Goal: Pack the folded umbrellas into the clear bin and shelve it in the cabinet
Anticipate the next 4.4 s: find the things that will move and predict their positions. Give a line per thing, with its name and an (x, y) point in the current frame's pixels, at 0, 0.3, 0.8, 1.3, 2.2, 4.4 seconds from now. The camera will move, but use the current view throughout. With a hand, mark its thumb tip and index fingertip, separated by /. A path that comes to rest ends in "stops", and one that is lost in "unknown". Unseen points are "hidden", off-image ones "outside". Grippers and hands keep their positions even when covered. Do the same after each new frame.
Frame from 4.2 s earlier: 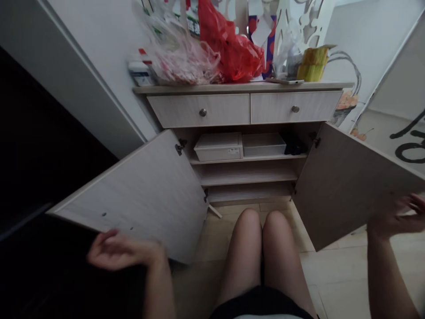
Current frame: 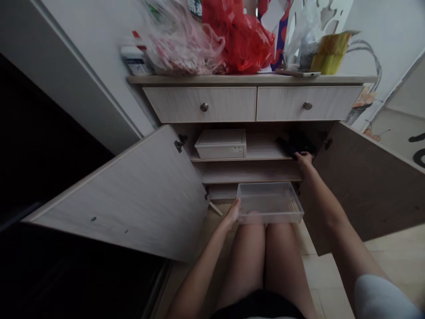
navy blue folded umbrella: (289, 149) (285, 161) (270, 195) (264, 192) (266, 193) (261, 191)
dark patterned folded umbrella: (302, 144) (302, 144) (302, 144) (302, 144) (300, 142) (266, 201)
right hand: (294, 153)/(299, 153) (300, 167)/(305, 167) (288, 196)/(291, 189) (287, 195)/(282, 190) (299, 153)/(304, 147) (286, 202)/(276, 195)

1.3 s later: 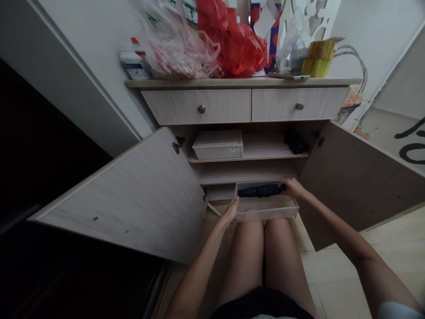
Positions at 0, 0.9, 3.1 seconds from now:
dark patterned folded umbrella: (294, 143) (294, 142) (263, 198)
right hand: (283, 192)/(279, 188) (294, 152)/(298, 146) (282, 199)/(273, 192)

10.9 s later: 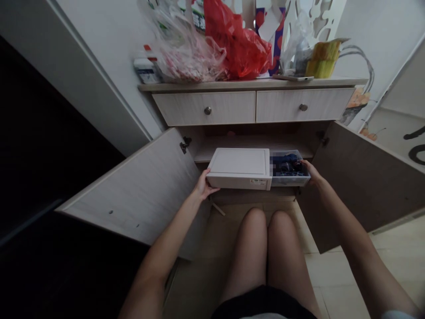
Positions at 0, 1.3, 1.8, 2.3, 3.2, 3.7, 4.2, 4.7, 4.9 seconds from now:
white storage box case: (239, 167) (258, 160) (259, 148) (259, 147) (257, 141) (256, 138) stops
left hand: (210, 170)/(214, 171) (230, 162)/(235, 164) (239, 151)/(241, 156) (237, 151)/(236, 150) (238, 150)/(238, 150) (238, 145)/(238, 146) stops

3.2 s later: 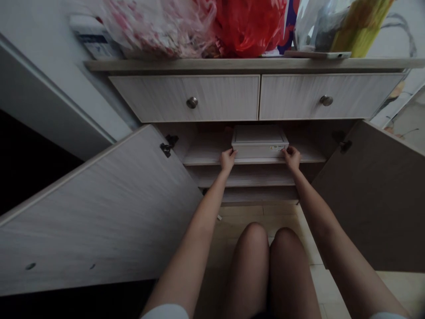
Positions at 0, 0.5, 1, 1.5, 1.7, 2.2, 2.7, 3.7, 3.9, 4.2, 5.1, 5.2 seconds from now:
left cabinet door: (103, 222) (103, 222) (103, 222) (103, 222) (103, 222) (103, 222) (108, 217) (203, 189) (206, 181) (208, 179) (208, 174) (208, 173)
right cabinet door: (375, 195) (375, 195) (375, 195) (375, 195) (375, 195) (375, 195) (377, 198) (320, 176) (308, 175) (303, 172) stops
left hand: (237, 151)/(236, 151) (237, 144)/(237, 146) (236, 142)/(237, 143) (236, 141)/(237, 143) (236, 142)/(236, 143) (167, 237)/(172, 237) (30, 278)/(42, 270) (230, 200)/(229, 195) (241, 185)/(241, 182) (248, 172)/(248, 171) (252, 156)/(252, 156) (252, 155)/(252, 154)
right hand: (282, 148)/(284, 149) (280, 141)/(281, 142) stops

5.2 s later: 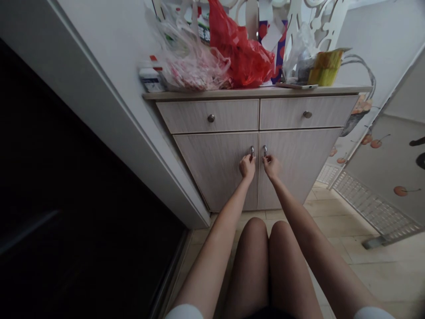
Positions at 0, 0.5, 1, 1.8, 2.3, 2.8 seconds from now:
left hand: (254, 158)/(254, 157) (255, 157)/(255, 157) (250, 165)/(247, 153) (250, 167)/(251, 158) (254, 155)/(254, 155) (250, 171)/(251, 170)
right hand: (263, 157)/(264, 159) (263, 156)/(264, 157) (276, 165)/(277, 150) (275, 167)/(273, 152) (263, 153)/(263, 155) (271, 165)/(271, 166)

